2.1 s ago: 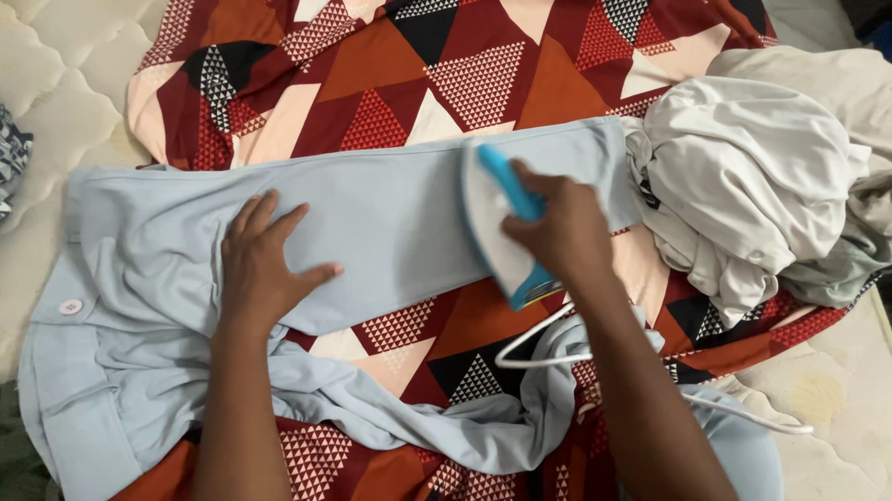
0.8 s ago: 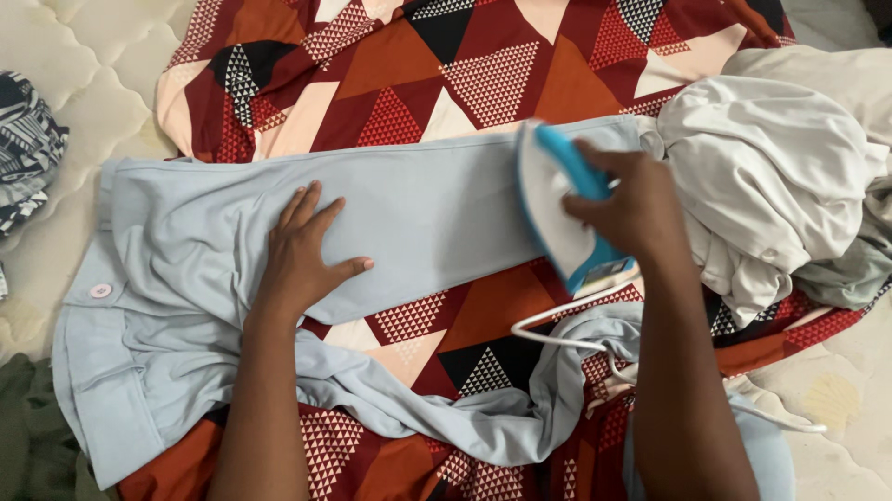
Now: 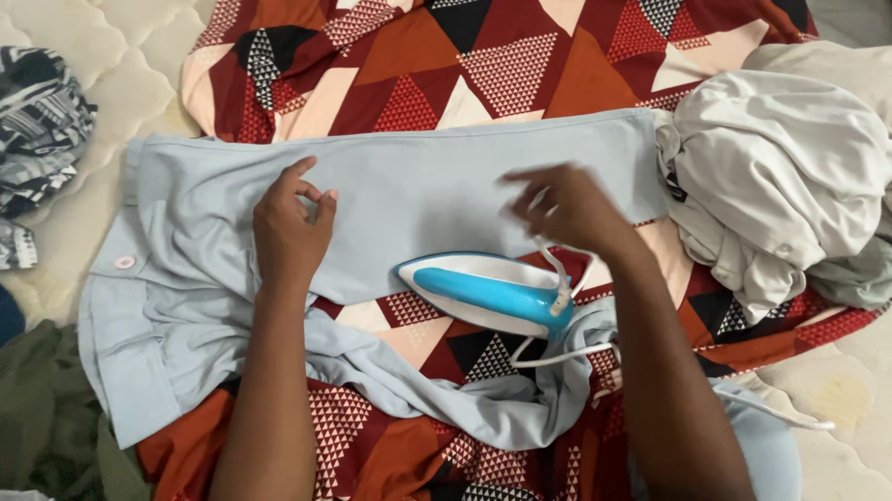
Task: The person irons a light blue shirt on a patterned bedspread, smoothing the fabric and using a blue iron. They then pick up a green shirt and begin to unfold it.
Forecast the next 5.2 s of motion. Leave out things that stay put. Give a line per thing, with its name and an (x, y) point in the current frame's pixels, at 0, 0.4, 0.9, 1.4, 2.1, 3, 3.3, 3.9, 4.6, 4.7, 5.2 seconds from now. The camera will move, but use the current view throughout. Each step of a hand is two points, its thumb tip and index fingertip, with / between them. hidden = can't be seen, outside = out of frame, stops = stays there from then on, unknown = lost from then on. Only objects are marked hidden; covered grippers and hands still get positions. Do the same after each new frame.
blue and white iron: (488, 292) (488, 292) (488, 292) (488, 292) (488, 292) (488, 292) (488, 292) (488, 292) (561, 281) (616, 259) (705, 300)
light blue trousers: (348, 237) (334, 236) (339, 226) (330, 179) (343, 176) (343, 154) (310, 207) (304, 212) (307, 233) (302, 226) (295, 231)
left hand: (334, 198)/(312, 164) (321, 143)/(284, 99) (339, 156)/(328, 145) (284, 101)/(273, 88) (333, 130)/(288, 57) (321, 145)/(308, 113) (360, 271)/(346, 274) (384, 330)/(372, 319) (356, 301)/(370, 299) (342, 291)/(365, 278) (358, 290)/(338, 250)
right hand: (520, 225)/(505, 186) (612, 140)/(642, 103) (619, 118)/(625, 117) (602, 119)/(624, 88) (580, 130)/(592, 88) (558, 151)/(558, 129) (572, 270)/(559, 266) (575, 295)/(580, 245) (609, 292)/(604, 251) (674, 278)/(681, 233) (655, 281)/(669, 257)

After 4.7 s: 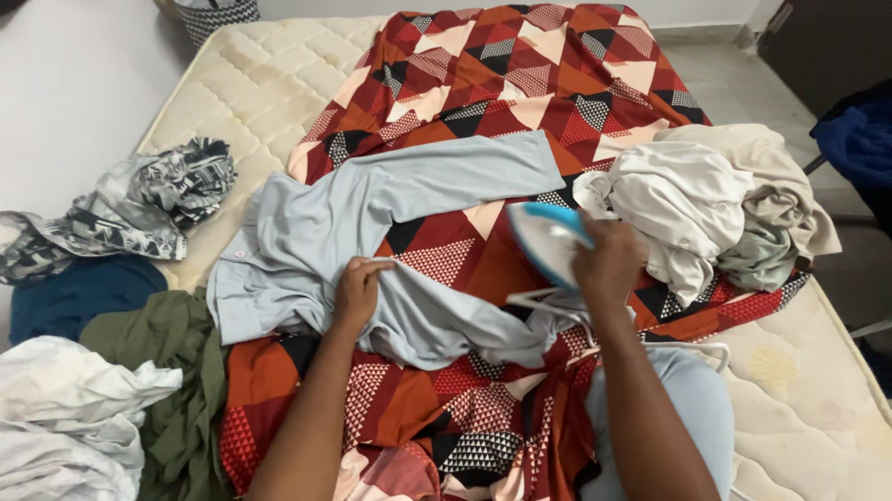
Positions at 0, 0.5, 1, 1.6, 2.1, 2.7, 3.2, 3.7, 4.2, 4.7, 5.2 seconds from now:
blue and white iron: (552, 241) (623, 269) stops
light blue trousers: (353, 230) (349, 227) (356, 237) (354, 242) (360, 240) (335, 240) (351, 231) (357, 232) (348, 226) (340, 246) (343, 252)
left hand: (373, 273)/(389, 266) (383, 266)/(373, 237) (338, 241)/(327, 228) (326, 229)/(316, 217) (281, 231)/(270, 222) (181, 217)/(166, 204) (196, 225)/(185, 203) (374, 286)/(374, 263) (364, 256)/(362, 254) (420, 293)/(398, 303) (312, 262)/(290, 240)
right hand: (587, 246)/(582, 213) (574, 247)/(578, 229) (568, 320)/(571, 281) (535, 290)/(522, 258) (547, 225)/(553, 244) (524, 299)/(528, 283) (536, 213)/(534, 214) (514, 241)/(527, 230) (522, 235)/(519, 232) (555, 238)/(545, 230) (537, 226)/(548, 206)

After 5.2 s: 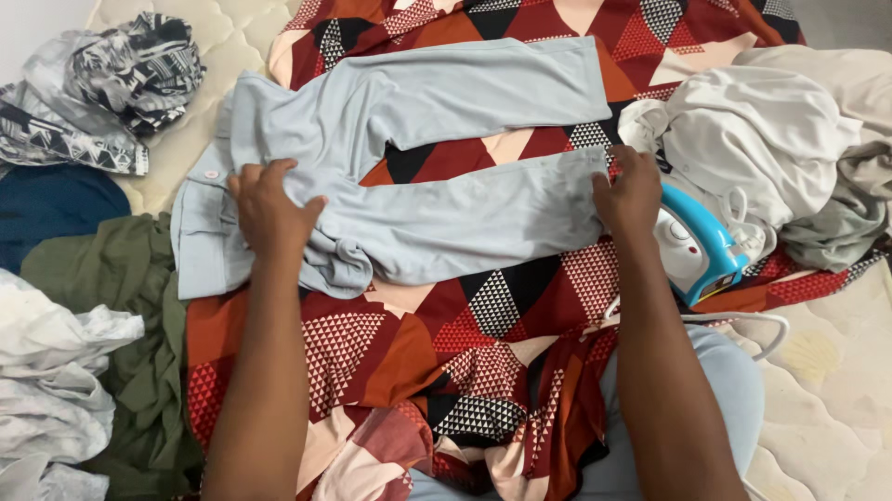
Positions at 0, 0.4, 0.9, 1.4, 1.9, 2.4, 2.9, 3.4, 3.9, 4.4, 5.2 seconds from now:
light blue trousers: (360, 192) (364, 191) (372, 173) (370, 164) (375, 179) (392, 186) (396, 173) (395, 167) stops
left hand: (322, 201)/(297, 173) (294, 234)/(254, 179) (292, 191)/(295, 137) (396, 211)/(396, 205) (391, 250)/(392, 249) (347, 179)/(330, 169) (335, 155)/(316, 151) (416, 254)/(404, 222) (418, 265)/(411, 248) (403, 275)/(408, 262) (366, 158)/(354, 146)
right hand: (597, 177)/(616, 152) (598, 175)/(608, 170) (595, 173)/(616, 141) (553, 218)/(551, 203) (599, 220)/(580, 210) (601, 189)/(615, 183) (611, 144)/(631, 136) (621, 233)/(625, 223) (616, 231)/(637, 231) (626, 213)/(625, 217) (595, 154)/(601, 146)

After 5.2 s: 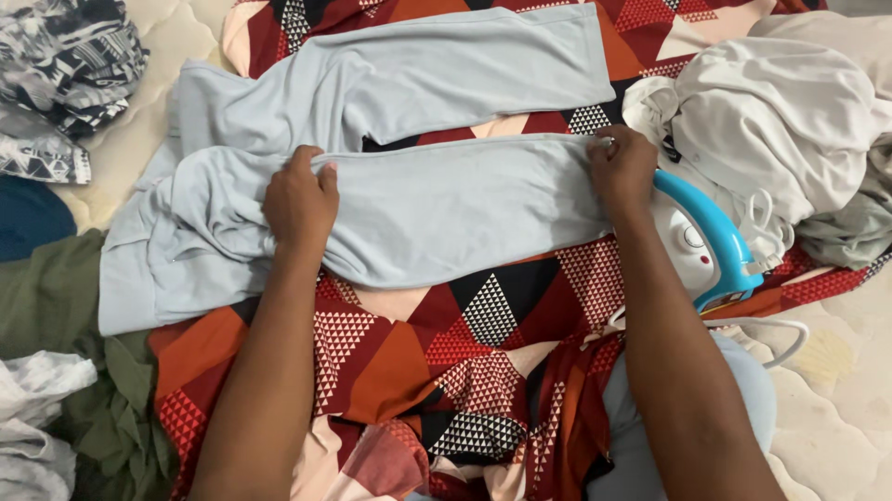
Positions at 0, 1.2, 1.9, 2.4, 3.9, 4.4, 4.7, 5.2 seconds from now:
light blue trousers: (365, 174) (374, 173) (356, 179) (370, 192) (369, 199) (364, 194) (368, 193) (371, 190)
left hand: (331, 168)/(316, 155) (343, 159)/(332, 165) (383, 308)/(355, 282) (407, 270)/(415, 265) (337, 308)/(335, 299) (357, 312)/(355, 302) (346, 287)/(347, 298) (351, 288)/(353, 293)
right hand: (591, 148)/(598, 137) (608, 128)/(613, 121) (579, 221)/(580, 212) (506, 280)/(502, 270) (522, 281)/(514, 272) (560, 251)/(553, 252) (594, 248)/(584, 246) (623, 239)/(620, 229)

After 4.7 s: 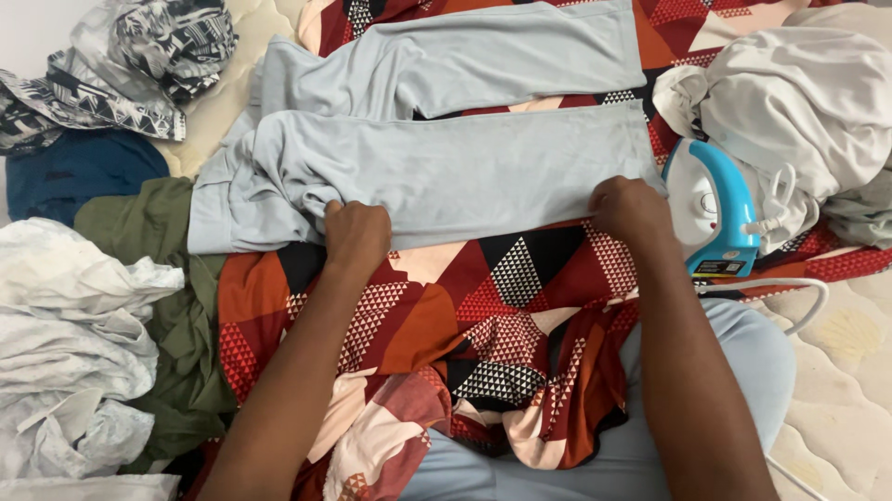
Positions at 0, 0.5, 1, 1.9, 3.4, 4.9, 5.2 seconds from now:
left hand: (377, 227)/(378, 237) (382, 229)/(383, 234) (386, 257)/(382, 250) (454, 192)/(453, 155) (486, 217)/(438, 140) (420, 257)/(422, 245) (419, 255)/(423, 249)
right hand: (602, 211)/(594, 210) (630, 204)/(628, 196) (617, 206)/(621, 194) (473, 198)/(475, 166) (541, 156)/(584, 110) (479, 249)/(487, 240) (485, 236)/(487, 237)

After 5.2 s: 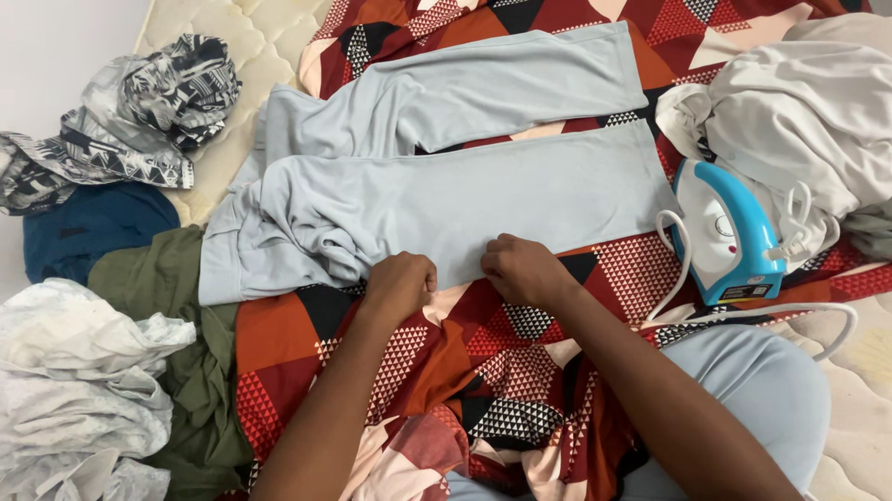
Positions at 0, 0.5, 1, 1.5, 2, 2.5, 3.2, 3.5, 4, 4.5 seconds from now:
blue and white iron: (726, 234) (726, 234) (726, 234) (726, 234) (726, 234) (726, 234) (726, 234) (726, 234) (746, 233) (747, 207)
left hand: (425, 297)/(428, 290) (430, 264)/(424, 185) (415, 286)/(414, 178) (411, 289)/(412, 179) (412, 292)/(412, 179) (488, 245)/(452, 174) (498, 247)/(454, 171) (500, 244)/(446, 168) (493, 251)/(442, 170) (492, 259)/(450, 171)
right hand: (490, 274)/(493, 275) (442, 242)/(441, 213) (415, 214)/(436, 168) (443, 201)/(472, 154) (556, 166)/(595, 126) (510, 194)/(540, 150) (513, 202)/(537, 162) (550, 180)/(585, 134) (746, 185)/(798, 186) (746, 188)/(772, 172)

